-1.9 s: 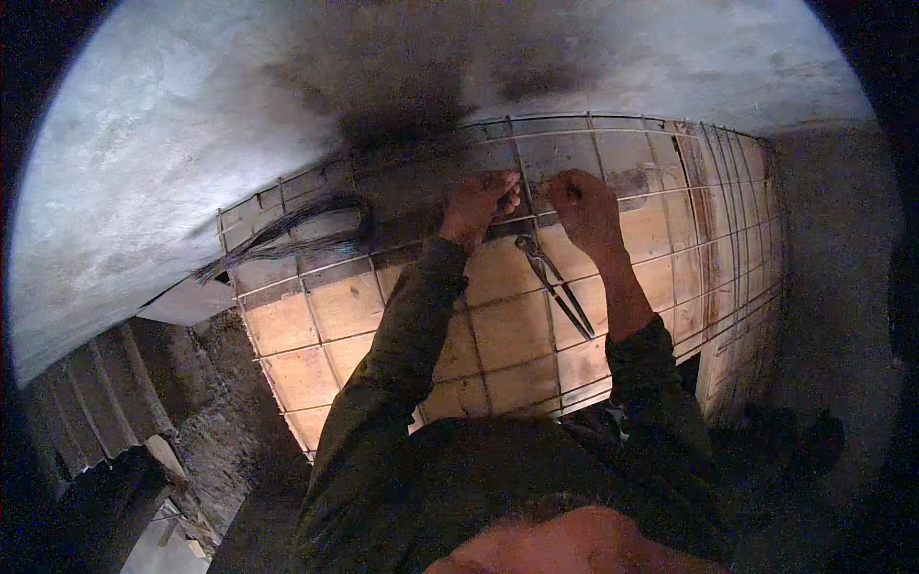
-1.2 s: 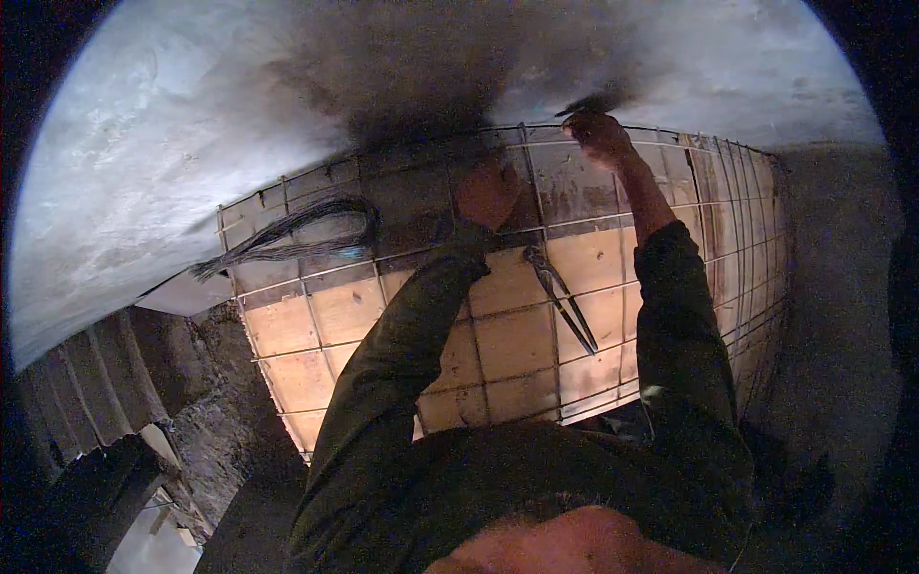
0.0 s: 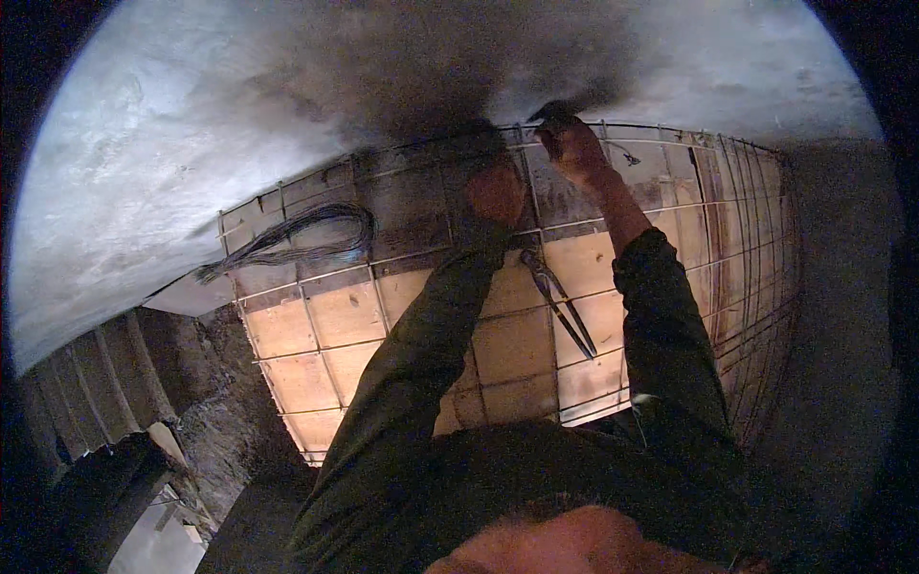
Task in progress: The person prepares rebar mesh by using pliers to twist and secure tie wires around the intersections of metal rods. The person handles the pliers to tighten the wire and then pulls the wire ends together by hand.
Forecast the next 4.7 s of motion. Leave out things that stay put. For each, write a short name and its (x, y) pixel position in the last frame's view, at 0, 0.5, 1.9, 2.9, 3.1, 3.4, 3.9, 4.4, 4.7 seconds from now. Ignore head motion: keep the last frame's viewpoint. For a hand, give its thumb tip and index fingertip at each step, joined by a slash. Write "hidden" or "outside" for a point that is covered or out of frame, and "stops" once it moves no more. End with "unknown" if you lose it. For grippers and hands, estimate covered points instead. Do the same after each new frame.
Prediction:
long-handled metal pliers: (554, 297) (554, 297) (554, 297) (554, 297) (554, 297) (554, 297) (554, 297) (546, 277) (559, 270)
looped bundle of dark tie wire: (296, 240) (296, 240) (296, 240) (361, 200) (641, 285) (705, 264) (683, 249) hidden hidden
short thin tie wire: (527, 138) (531, 147) (487, 145) (578, 169) hidden hidden hidden hidden (544, 139)
left hand: (523, 180)/(507, 165) (530, 172)/(514, 168) (487, 162)/(474, 140) (352, 242)/(357, 172) (630, 292)/(693, 268) (690, 305)/(715, 318) (684, 308)/(705, 307) (511, 141)/(508, 121) (519, 132)/(515, 126)
right hand: (542, 132)/(537, 127) (540, 158)/(535, 143) (505, 152)/(513, 138) (552, 353)/(561, 333) (527, 374)/(527, 355) (552, 391)/(555, 372) (569, 391)/(575, 374) (558, 297)/(569, 267) (562, 291)/(569, 267)

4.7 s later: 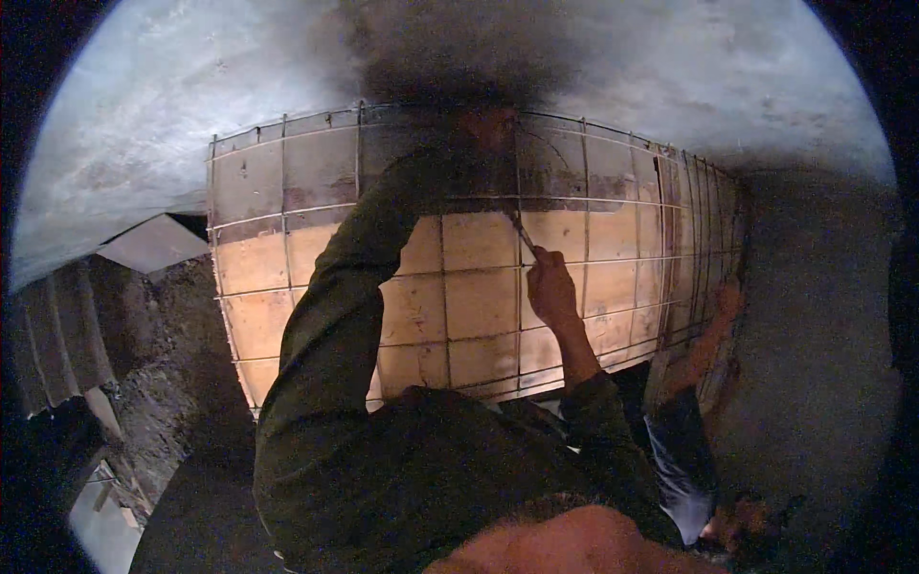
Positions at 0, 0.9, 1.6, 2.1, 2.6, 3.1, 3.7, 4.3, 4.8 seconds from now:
long-handled metal pliers: (531, 247) (575, 138) (574, 139) (570, 138) (566, 137) (573, 149) (582, 134) (560, 136) (579, 136)
left hand: (511, 124)/(508, 119) (529, 127)/(525, 135) (530, 127)/(525, 128) (508, 133)/(506, 129) (509, 132)/(506, 131) (512, 139)/(508, 134) (563, 146)/(567, 154) (569, 153)/(568, 152) (581, 145)/(577, 131)
right hand: (532, 267)/(540, 246) (596, 155)/(577, 121) (591, 149)/(579, 130) (581, 148)/(575, 126) (566, 138)/(568, 122) (576, 161)/(588, 161) (575, 144)/(588, 134) (575, 154)/(589, 153) (578, 148)/(597, 148)

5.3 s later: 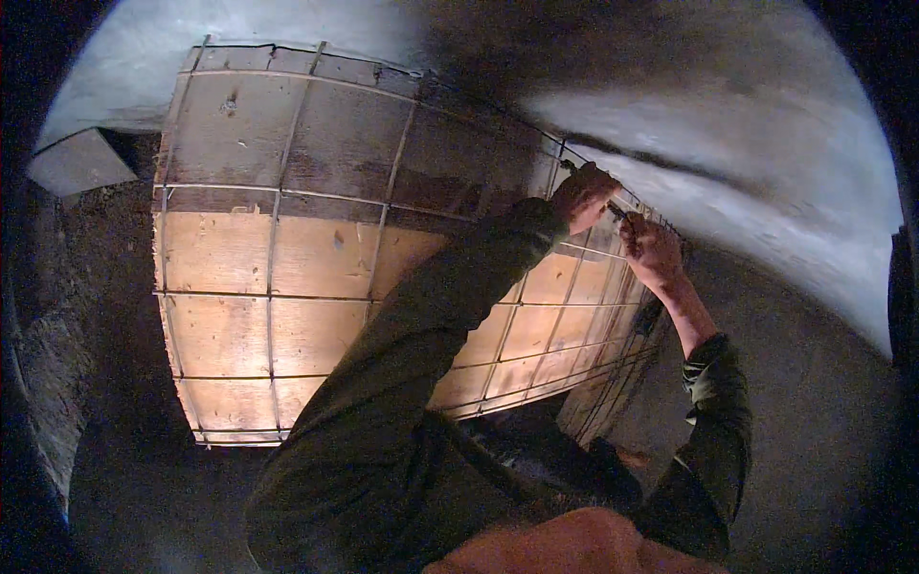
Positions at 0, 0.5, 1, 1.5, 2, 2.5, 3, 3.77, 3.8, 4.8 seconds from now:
right hand: (616, 227)/(627, 219) (624, 220)/(635, 206) (630, 216)/(637, 200) (627, 232)/(629, 231) (628, 222)/(644, 210) (635, 221)/(646, 199) (629, 238)/(629, 232) (625, 231)/(630, 233) (625, 229)/(629, 238) (625, 233)/(635, 221)

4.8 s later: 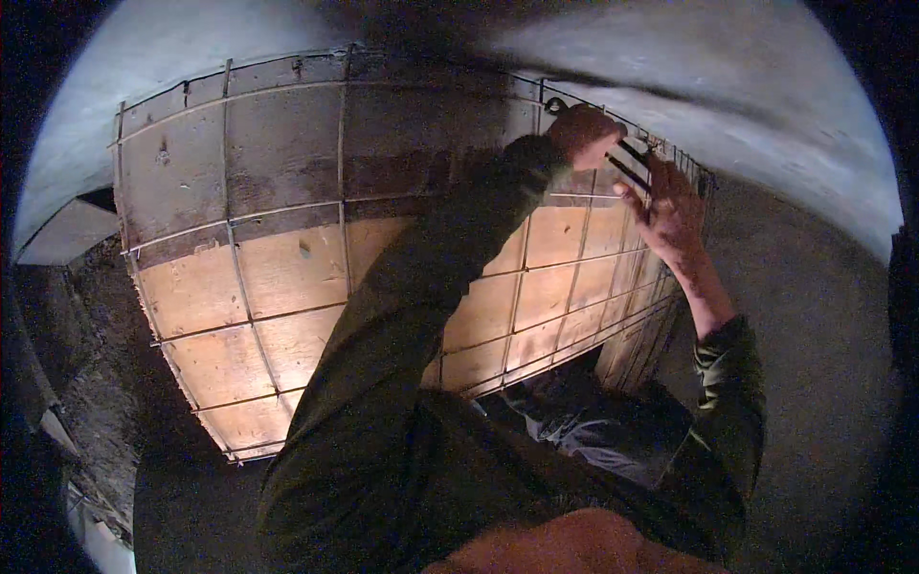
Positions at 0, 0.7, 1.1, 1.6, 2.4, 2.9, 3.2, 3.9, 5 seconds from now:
long-handled metal pliers: (606, 145) (613, 144) (618, 154) (607, 162) (604, 167) (600, 184) (584, 285) (454, 348) (499, 308)
left hand: (605, 147)/(609, 138) (604, 152)/(614, 140) (604, 157)/(617, 140) (594, 158)/(619, 144) (592, 169)/(606, 154) (599, 192)/(608, 183) (580, 295)/(569, 267) (487, 261)/(479, 260) (545, 393)/(540, 381)
right hand: (636, 176)/(646, 162) (645, 174)/(654, 159) (630, 193)/(641, 174) (630, 186)/(626, 202) (630, 187)/(617, 209) (626, 227)/(638, 203) (595, 319)/(602, 292) (486, 397)/(485, 382) (528, 366)/(536, 345)

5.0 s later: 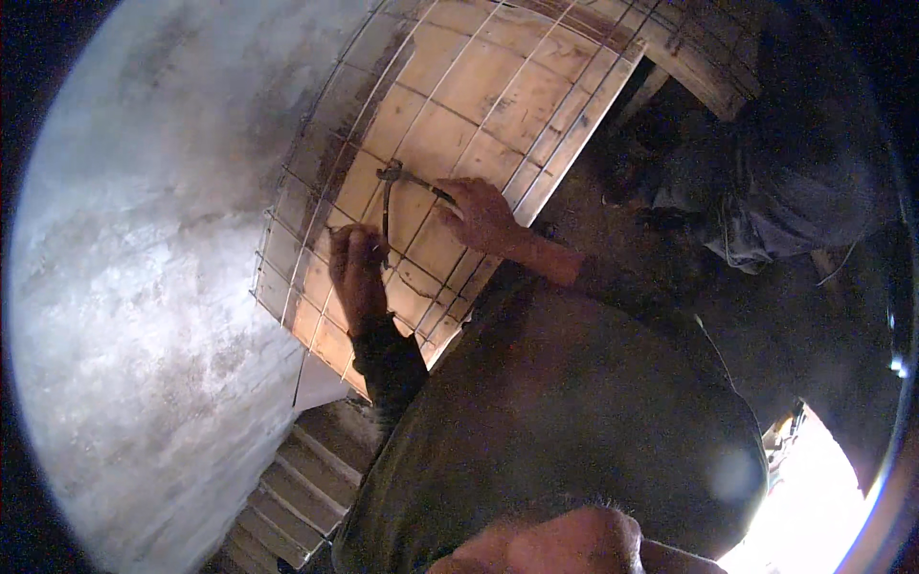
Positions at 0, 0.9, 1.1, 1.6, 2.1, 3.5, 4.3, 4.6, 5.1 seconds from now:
short thin tie wire: (336, 230) (553, 170) (568, 162) (563, 145) (551, 148) (574, 187) (568, 209) (569, 195) (545, 163)
left hand: (358, 232)/(365, 227) (534, 179)/(530, 178) (541, 178)/(533, 178) (540, 171)/(535, 173) (540, 176)/(536, 178) (570, 192)/(575, 197) (551, 199)/(549, 189) (531, 165)/(530, 154) (535, 160)/(534, 153)
right hand: (439, 209)/(444, 187) (599, 183)/(599, 176) (602, 176)/(603, 171) (592, 145)/(595, 140) (566, 129)/(566, 124) (593, 150)/(587, 150) (578, 223)/(574, 214) (575, 201)/(578, 196) (566, 184)/(562, 173)

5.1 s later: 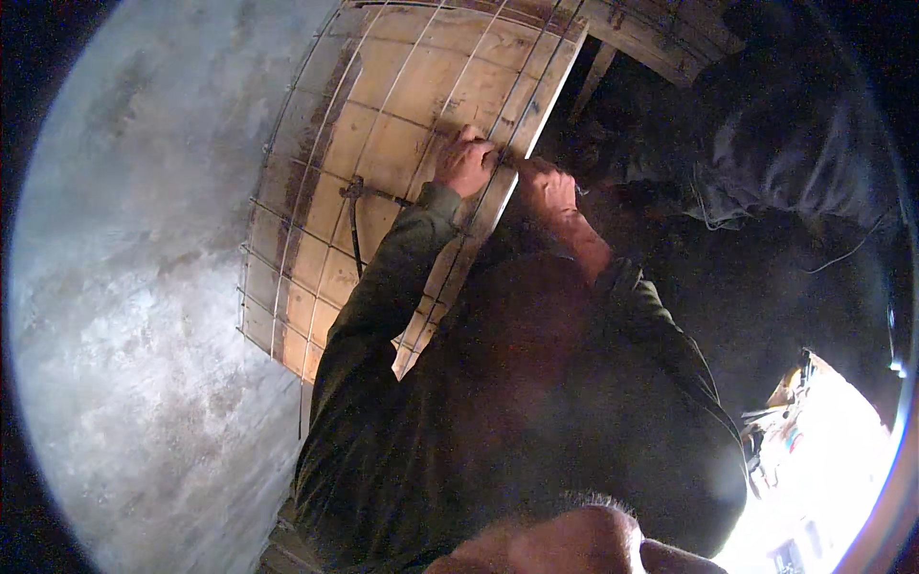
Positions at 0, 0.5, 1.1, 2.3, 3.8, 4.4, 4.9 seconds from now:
right hand: (529, 175)/(524, 165) (521, 185)/(517, 172) (508, 179)/(508, 175) (514, 177)/(511, 168) (507, 163)/(510, 149) (513, 158)/(513, 148) (527, 176)/(531, 176)

